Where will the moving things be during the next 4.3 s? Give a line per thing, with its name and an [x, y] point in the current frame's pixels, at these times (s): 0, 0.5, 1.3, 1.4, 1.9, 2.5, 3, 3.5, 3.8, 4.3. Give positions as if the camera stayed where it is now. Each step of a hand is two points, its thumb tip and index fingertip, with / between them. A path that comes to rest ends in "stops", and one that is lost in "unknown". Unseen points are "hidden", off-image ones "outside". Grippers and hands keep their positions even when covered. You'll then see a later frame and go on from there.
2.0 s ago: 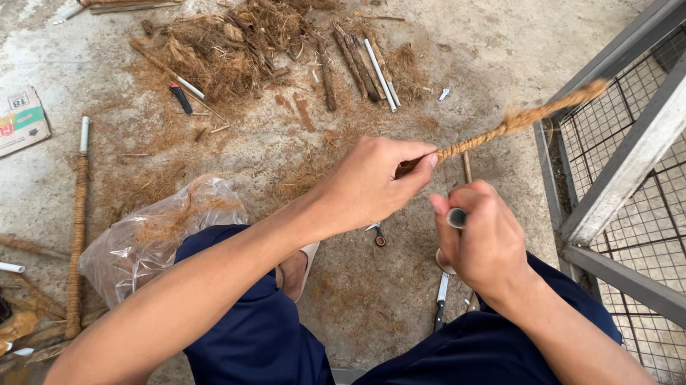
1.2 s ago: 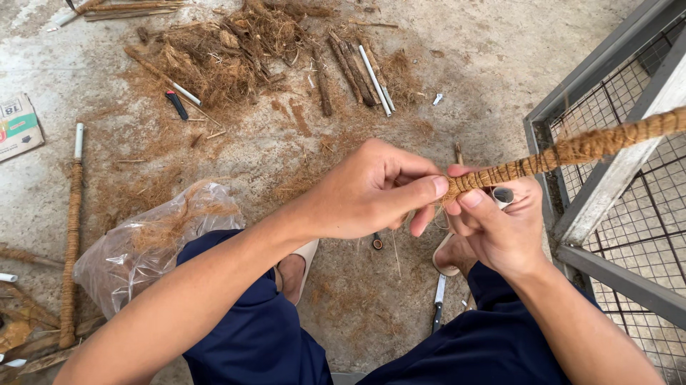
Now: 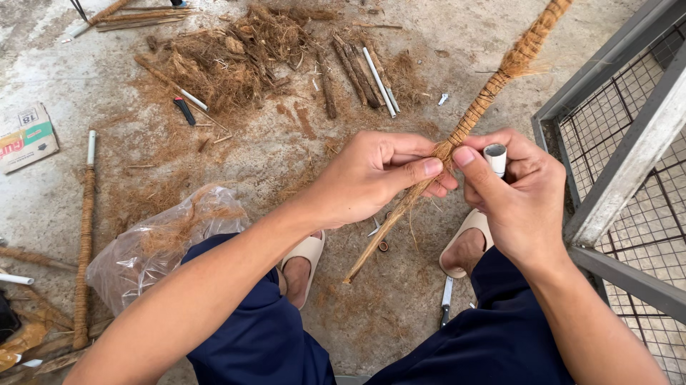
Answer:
stick wrapped in coconut fiber: [456, 139] [463, 136] [455, 137] [445, 137] [420, 154] [425, 156] [420, 162] [420, 160] [421, 158] [464, 134]
white tube spool of black thread: [495, 164] [498, 161] [486, 168] [477, 173] [456, 181] [459, 178] [451, 185] [454, 184] [458, 175] [494, 158]
left hand: [438, 164]/[454, 163] [441, 178]/[431, 130] [441, 152]/[429, 92] [447, 144]/[429, 90] [436, 140]/[436, 128] [432, 133]/[424, 130] [436, 142]/[435, 136] [427, 132]/[419, 133] [424, 120]/[425, 106] [459, 158]/[459, 174]
right hand: [463, 154]/[462, 147] [467, 153]/[469, 152] [453, 159]/[456, 162] [444, 166]/[447, 167] [424, 176]/[431, 174] [426, 174]/[433, 176] [421, 183]/[428, 181] [423, 181]/[430, 177] [426, 176]/[426, 180] [467, 153]/[464, 150]

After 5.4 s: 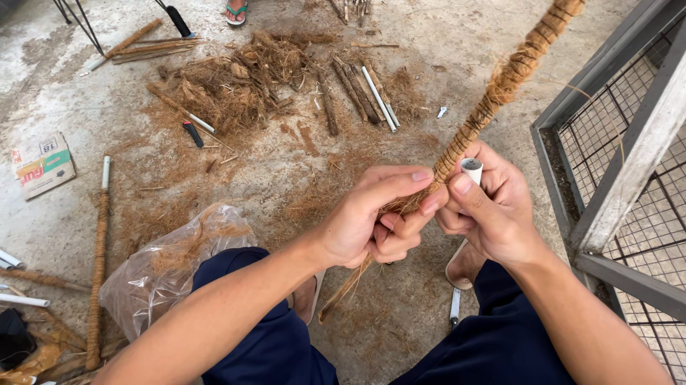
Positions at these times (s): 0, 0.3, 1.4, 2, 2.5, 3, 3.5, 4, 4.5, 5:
stick wrapped in coconut fiber: [447, 166] [467, 212] [483, 216] [485, 234] [461, 194] [445, 163] [456, 169] [453, 166] [474, 243] [418, 259]
white tube spool of black thread: [472, 173] [464, 191] [486, 320] [578, 248] [463, 296] [500, 222] [503, 198] [500, 194] [487, 191] [499, 206]
left hand: [419, 175]/[420, 213] [441, 222]/[428, 256] [450, 201]/[459, 187] [459, 224]/[455, 206] [432, 185]/[437, 170] [437, 186]/[427, 166] [425, 158]/[454, 191] [448, 186]/[445, 186] [458, 263]/[487, 267] [416, 271]/[421, 246]
right hand: [463, 179]/[454, 177] [451, 216]/[446, 201] [466, 282]/[484, 289] [544, 238]/[571, 230] [446, 281]/[472, 265] [474, 216]/[498, 206] [475, 194]/[489, 185] [476, 193]/[482, 189] [496, 188]/[474, 196] [478, 220]/[472, 216]

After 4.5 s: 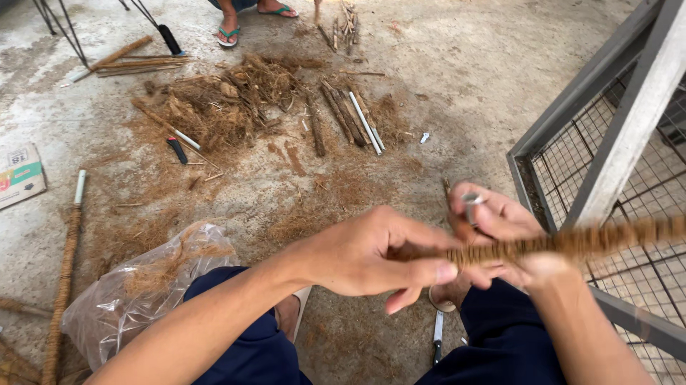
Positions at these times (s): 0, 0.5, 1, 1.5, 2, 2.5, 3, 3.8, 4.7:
stick wrapped in coconut fiber: [461, 257] [407, 275] [396, 184] [424, 214] [432, 232] [433, 229] [425, 221] [413, 191] [404, 170]
white tube spool of black thread: [473, 207] [484, 223] [458, 234] [404, 202] [421, 215] [449, 212] [477, 176] [458, 266] [461, 269]
left hand: [446, 276]/[473, 281] [405, 286]/[410, 262] [390, 199]/[387, 150] [426, 227]/[441, 166] [422, 246]/[444, 186] [423, 243]/[436, 184] [420, 234]/[435, 168] [410, 203]/[410, 165] [403, 185]/[400, 173]
right hand: [481, 205]/[461, 213] [465, 236]/[459, 232] [439, 236]/[450, 209] [410, 224]/[397, 200] [428, 231]/[422, 204] [466, 228]/[451, 189] [504, 173]/[479, 165] [426, 252]/[422, 259] [449, 231]/[447, 260]

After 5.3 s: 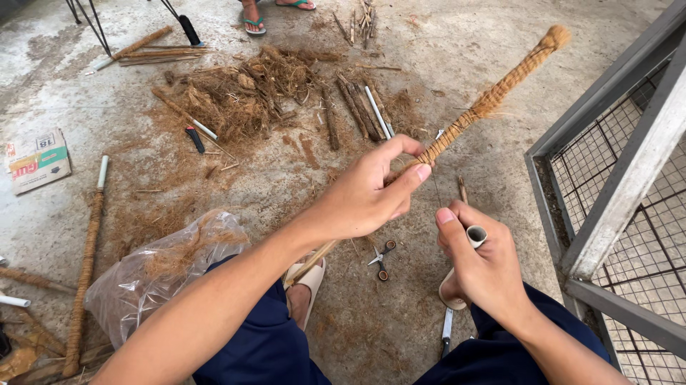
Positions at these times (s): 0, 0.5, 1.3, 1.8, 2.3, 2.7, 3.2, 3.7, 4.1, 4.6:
stick wrapped in coconut fiber: [427, 158] [435, 172] [452, 209] [420, 159] [422, 163] [420, 159] [410, 153] [405, 146] [410, 145] [396, 121]
white tube spool of black thread: [476, 237] [482, 220] [490, 211] [482, 210] [479, 211] [485, 208] [489, 203] stops
left hand: [428, 172]/[431, 162] [421, 186]/[437, 179] [437, 223]/[448, 217] [408, 173]/[418, 161] [410, 173]/[420, 165] [410, 171]/[418, 169] [404, 155]/[414, 170] [394, 144]/[408, 162] [399, 142]/[409, 164] [384, 126]/[396, 149]
right hand: [442, 214]/[448, 243] [450, 195]/[456, 228] [456, 185]/[461, 211] [446, 192]/[455, 222] [445, 194]/[456, 225] [474, 173]/[461, 194] [490, 169]/[478, 177] [509, 172]/[485, 166] [495, 171]/[485, 168] [496, 183]/[485, 168]

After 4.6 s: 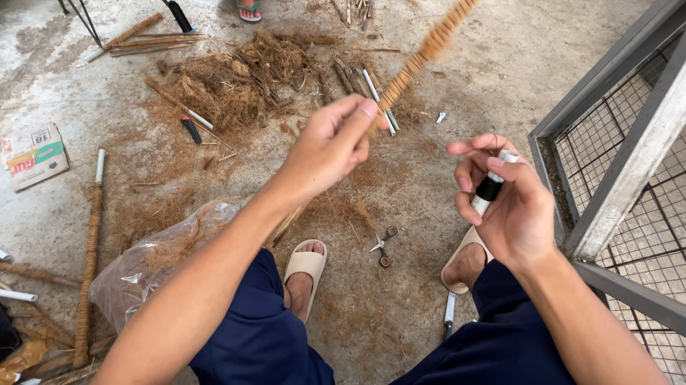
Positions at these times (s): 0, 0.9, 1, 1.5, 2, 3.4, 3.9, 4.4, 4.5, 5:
stick wrapped in coconut fiber: [386, 103] [343, 67] [341, 64] [341, 65] [352, 80] [395, 120] [412, 142] [371, 140] [346, 155] [315, 226]
white tube spool of black thread: [489, 188] [533, 150] [529, 154] [518, 160] [509, 167] [475, 171] [455, 177] [395, 175] [368, 186] [332, 225]
left hand: [374, 107]/[388, 132] [329, 69]/[358, 98] [329, 68]/[356, 95] [328, 70]/[357, 95] [341, 81]/[365, 106] [383, 128]/[392, 145] [398, 150]/[400, 162] [367, 145]/[365, 153] [332, 163]/[329, 174] [311, 232]/[308, 230]
right hand: [492, 163]/[481, 148] [557, 131]/[527, 123] [549, 127]/[513, 121] [529, 129]/[498, 139] [518, 140]/[491, 153] [487, 144]/[457, 150] [474, 134]/[435, 152] [389, 144]/[374, 164] [361, 169]/[354, 184] [333, 232]/[340, 225]

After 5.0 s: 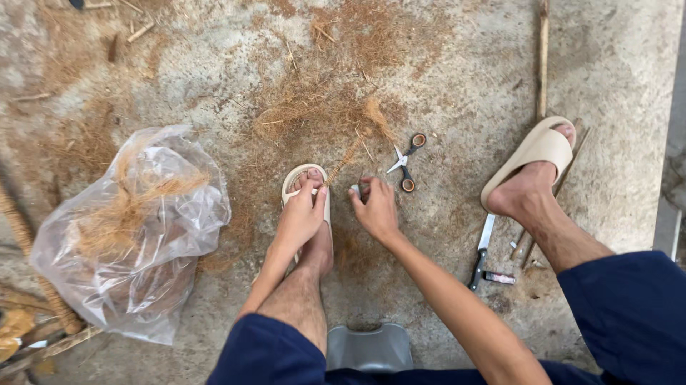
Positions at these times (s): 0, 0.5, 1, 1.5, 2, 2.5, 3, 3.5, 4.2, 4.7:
stick wrapped in coconut fiber: [330, 180] [321, 173] [326, 179] [323, 194] [322, 198] [326, 199] [327, 202] [327, 204] [327, 157] [434, 140]
white tube spool of black thread: [357, 192] [339, 201] stops
black and orange scissors: [405, 160] [405, 160] [392, 200] [403, 188] [371, 212] [341, 220] [346, 220] [347, 222] [398, 175] [514, 141]
left hand: [323, 188]/[320, 183] [317, 180]/[316, 178] [320, 187]/[319, 186] [319, 199]/[318, 198] [319, 203]/[318, 202] [323, 205]/[318, 204] [323, 207]/[319, 205] [323, 208]/[320, 206] [317, 164]/[331, 157] [406, 159]/[428, 153]
right hand: [354, 186]/[364, 178] [403, 196]/[415, 163] [394, 210]/[404, 200] [402, 194]/[398, 202] [395, 206]/[370, 238] [356, 212]/[347, 248] [360, 214]/[357, 244] [360, 218]/[359, 249] [377, 190]/[377, 194] [510, 168]/[577, 143]

